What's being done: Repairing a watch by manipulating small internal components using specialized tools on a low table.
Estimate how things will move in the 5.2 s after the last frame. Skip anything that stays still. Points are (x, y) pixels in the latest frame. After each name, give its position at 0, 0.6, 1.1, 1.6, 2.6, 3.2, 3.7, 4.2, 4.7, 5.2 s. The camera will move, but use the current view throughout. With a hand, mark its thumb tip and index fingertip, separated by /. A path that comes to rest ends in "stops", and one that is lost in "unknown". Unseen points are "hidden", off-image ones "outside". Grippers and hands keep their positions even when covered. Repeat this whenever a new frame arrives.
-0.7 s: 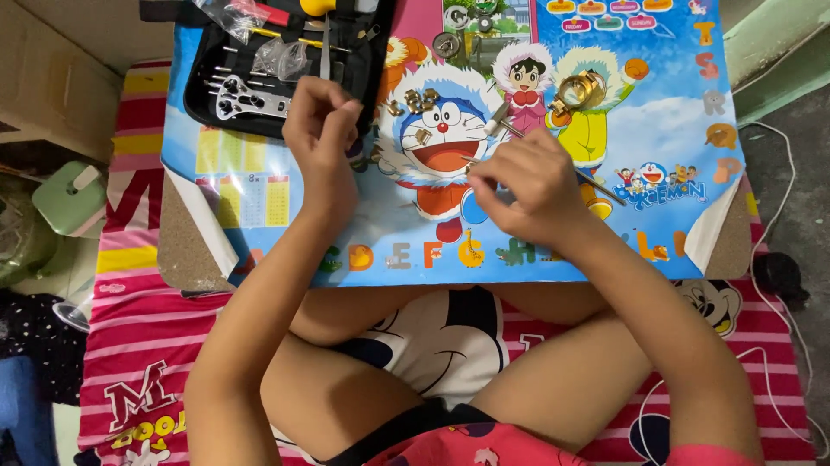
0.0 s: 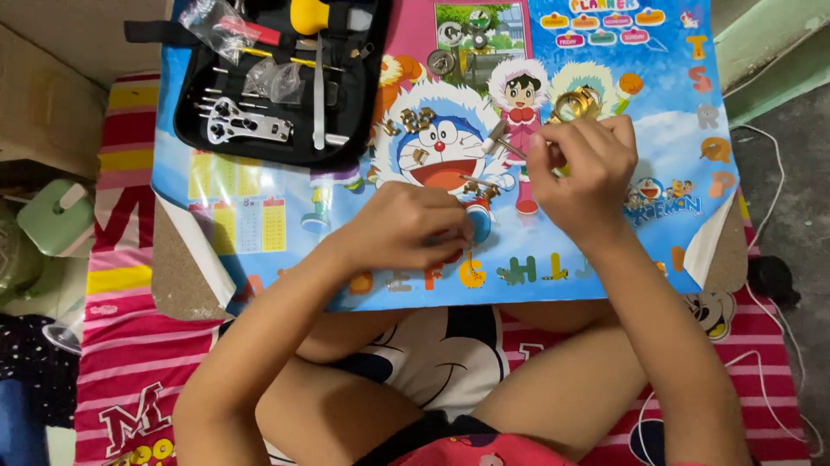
small gold watch link: (472, 188) (472, 188) (472, 188) (472, 188) (472, 188) (451, 199) stops
left hand: (466, 243)/(458, 234) (470, 232)/(468, 236) (399, 135)/(414, 136) (381, 116)/(384, 104) (436, 162)/(436, 184) (439, 172)/(434, 191) (335, 119)/(354, 111) (336, 109)/(347, 113) stops
right hand: (533, 132)/(533, 144) (521, 128)/(524, 138) (522, 131)/(529, 142) (501, 157)/(510, 165) (525, 182)/(539, 195) (502, 199)/(500, 205) (492, 202)/(504, 203) (490, 198)/(503, 208) (451, 226)/(417, 227) (439, 218)/(413, 221)

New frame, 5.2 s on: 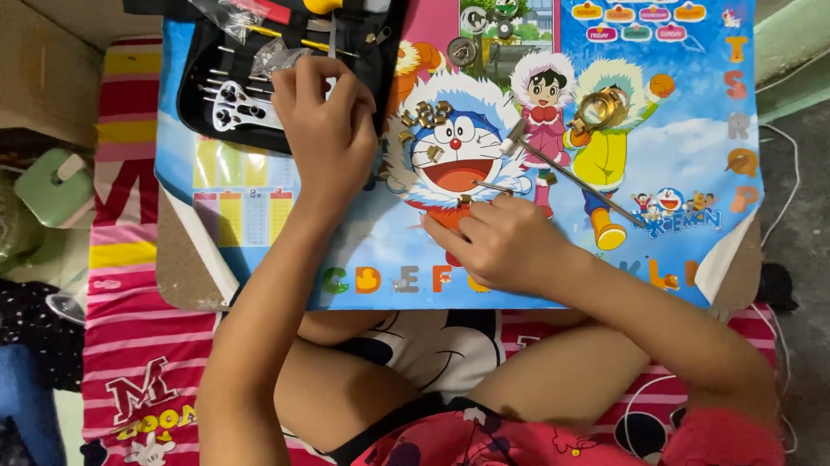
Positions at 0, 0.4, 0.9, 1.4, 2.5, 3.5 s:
thin metal pin tool: (495, 188) (482, 185) (476, 187) (452, 161) (461, 171) (446, 192)
silver tweezers: (332, 40) (332, 40) (332, 40) (332, 40) (303, 43) (309, 55)
left hand: (347, 99)/(361, 107) (344, 99)/(358, 107) (348, 97)/(367, 106) (370, 84)/(378, 78) (391, 93)/(406, 85) (404, 136)/(419, 142)
right hand: (454, 220)/(427, 222) (438, 208)/(430, 207) (513, 156)/(483, 138) (526, 137)/(519, 166) (495, 168)/(504, 190) (465, 192)/(481, 200)

